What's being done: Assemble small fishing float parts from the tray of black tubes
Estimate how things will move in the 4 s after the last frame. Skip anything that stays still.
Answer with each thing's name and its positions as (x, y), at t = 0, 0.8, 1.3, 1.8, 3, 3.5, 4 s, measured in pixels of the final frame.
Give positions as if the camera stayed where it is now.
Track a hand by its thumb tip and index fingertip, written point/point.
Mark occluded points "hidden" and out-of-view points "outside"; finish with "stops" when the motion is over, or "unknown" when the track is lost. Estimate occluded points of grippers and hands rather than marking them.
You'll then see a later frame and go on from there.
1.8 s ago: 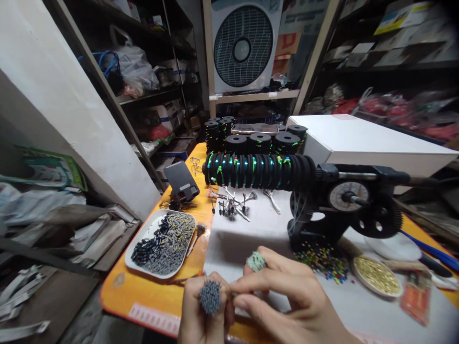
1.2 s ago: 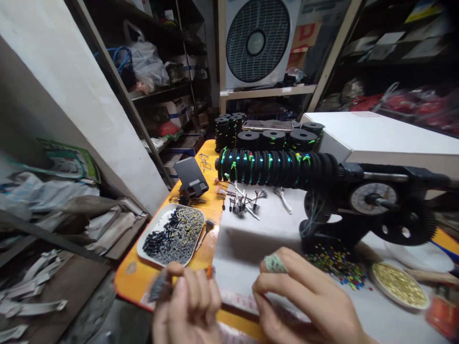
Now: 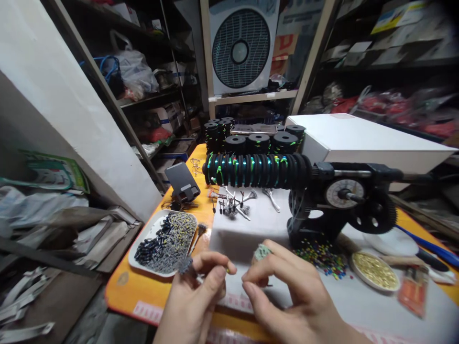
bunch of grey rubber stoppers: (186, 267) (188, 284) (187, 297) (191, 299) hidden hidden (189, 287)
bunch of pale green rubber stoppers: (262, 252) (267, 253) (263, 250) (252, 249) (245, 285) (264, 212) (245, 270)
tiny brass-tipped float tube: (227, 269) (236, 279) (239, 277) hidden hidden hidden hidden
left hand: (229, 265)/(224, 262) (239, 278)/(226, 284) (240, 283)/(229, 285) (246, 283)/(238, 275) unknown
right hand: (253, 278)/(249, 293) (257, 281)/(259, 295) (250, 275)/(243, 283) (246, 273)/(239, 288) (237, 312)/(226, 303) (255, 232)/(240, 219) (241, 293)/(232, 301)

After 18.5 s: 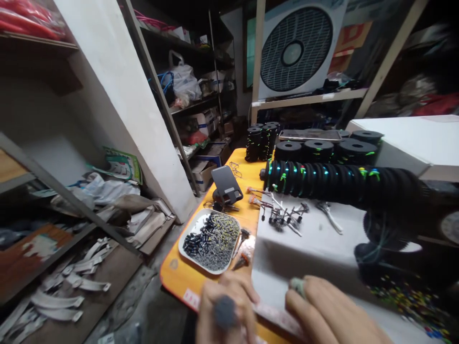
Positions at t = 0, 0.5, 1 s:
bunch of pale green rubber stoppers: hidden (311, 281) (319, 285)

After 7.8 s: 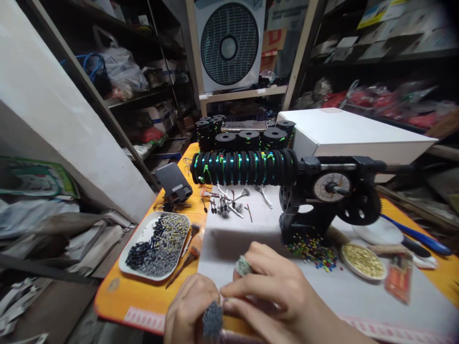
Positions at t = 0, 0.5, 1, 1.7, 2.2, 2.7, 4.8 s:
bunch of grey rubber stoppers: (212, 320) (185, 306) (203, 325) (204, 314) (189, 308) (174, 302) (166, 298)
bunch of pale green rubber stoppers: (243, 266) (246, 263) (245, 259) (246, 262) (249, 261) (258, 240) (237, 273)
left hand: (216, 302)/(217, 320) (197, 296)/(204, 301) (215, 305)/(219, 325) (212, 298)/(219, 313) unknown
right hand: (233, 291)/(223, 303) (230, 291)/(223, 304) (237, 287)/(230, 304) (234, 291)/(226, 305) (246, 294)/(234, 311) (250, 271)/(246, 287) (238, 295)/(233, 301)

